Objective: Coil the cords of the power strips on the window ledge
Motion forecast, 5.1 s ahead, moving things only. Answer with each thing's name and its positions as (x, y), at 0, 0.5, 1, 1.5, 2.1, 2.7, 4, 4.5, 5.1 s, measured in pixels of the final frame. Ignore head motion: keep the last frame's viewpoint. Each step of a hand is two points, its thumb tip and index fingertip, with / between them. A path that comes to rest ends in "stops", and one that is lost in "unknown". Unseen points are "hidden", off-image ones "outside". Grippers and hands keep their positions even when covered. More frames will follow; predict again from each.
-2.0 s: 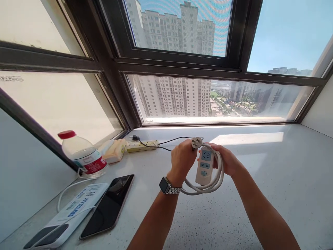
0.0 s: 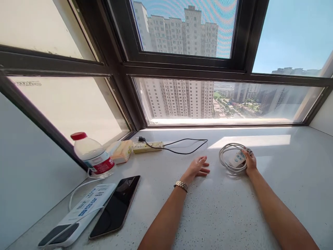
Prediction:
small white power strip with grey cord: (239, 158) (300, 162) (301, 165) stops
yellowish power strip with black cord: (147, 147) (147, 147) (147, 147) (147, 147) (155, 148) (156, 153) (185, 153) (189, 154) (189, 156)
left hand: (207, 156)/(206, 158) (211, 160)/(209, 163) (212, 161)/(210, 163) (188, 150)/(182, 144) (227, 181)/(228, 176) (213, 174)/(212, 168) (155, 162)/(154, 160) (210, 185)/(210, 178) (210, 186)/(205, 195)
right hand: (243, 150)/(245, 150) (308, 159)/(319, 162) (306, 165)/(310, 171) (217, 174)/(227, 184) (236, 159)/(230, 162) (231, 167)/(225, 179) (226, 170)/(236, 175) (220, 194)/(224, 194) (232, 173)/(237, 177)

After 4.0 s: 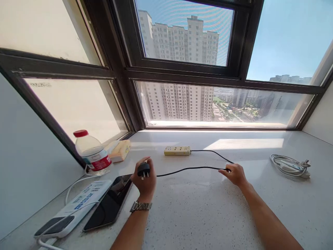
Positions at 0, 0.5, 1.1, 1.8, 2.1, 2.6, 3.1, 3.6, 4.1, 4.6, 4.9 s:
yellowish power strip with black cord: (177, 151) (178, 150) (177, 151) (178, 151) (178, 151) (194, 159) (215, 163) (215, 165) (217, 164) (217, 164) (214, 165)
left hand: (151, 161)/(150, 159) (201, 183)/(202, 177) (201, 183)/(196, 193) (213, 192)/(216, 185) (214, 195)/(221, 185) (184, 162)/(187, 166) (132, 135)/(144, 146) (170, 135)/(177, 142) (175, 140)/(178, 137) (194, 149)/(198, 147) (193, 149)/(193, 144)
right hand: (218, 170)/(228, 176) (210, 192)/(215, 194) (223, 172)/(229, 177) (216, 184)/(225, 189) (216, 188)/(211, 200) (212, 179)/(217, 184) (211, 181)/(219, 187) (208, 186)/(221, 191) (220, 173)/(229, 184) (220, 173)/(228, 187) (220, 171)/(215, 176)

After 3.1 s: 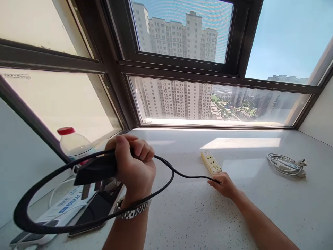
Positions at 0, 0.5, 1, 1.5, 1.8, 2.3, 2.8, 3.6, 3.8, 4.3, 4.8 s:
yellowish power strip with black cord: (211, 163) (212, 166) (214, 165) (214, 165) (210, 166) (214, 172) (207, 180) (217, 187) (216, 190) (218, 198) (221, 201)
left hand: (119, 133)/(134, 145) (163, 134)/(170, 141) (168, 139)/(171, 136) (189, 149)/(193, 147) (188, 149)/(188, 144) (139, 137)/(142, 143) (104, 142)/(131, 134) (196, 158)/(201, 155) (207, 168)/(209, 170) (212, 177)/(217, 175) (210, 187)/(222, 173)
right hand: (207, 181)/(215, 187) (204, 186)/(217, 192) (216, 173)/(226, 185) (217, 173)/(225, 187) (217, 170)/(212, 176) (205, 179)/(205, 172) (214, 188)/(212, 170) (227, 161)/(212, 165) (221, 161)/(211, 165) (214, 172)/(210, 173) (210, 179)/(210, 175)

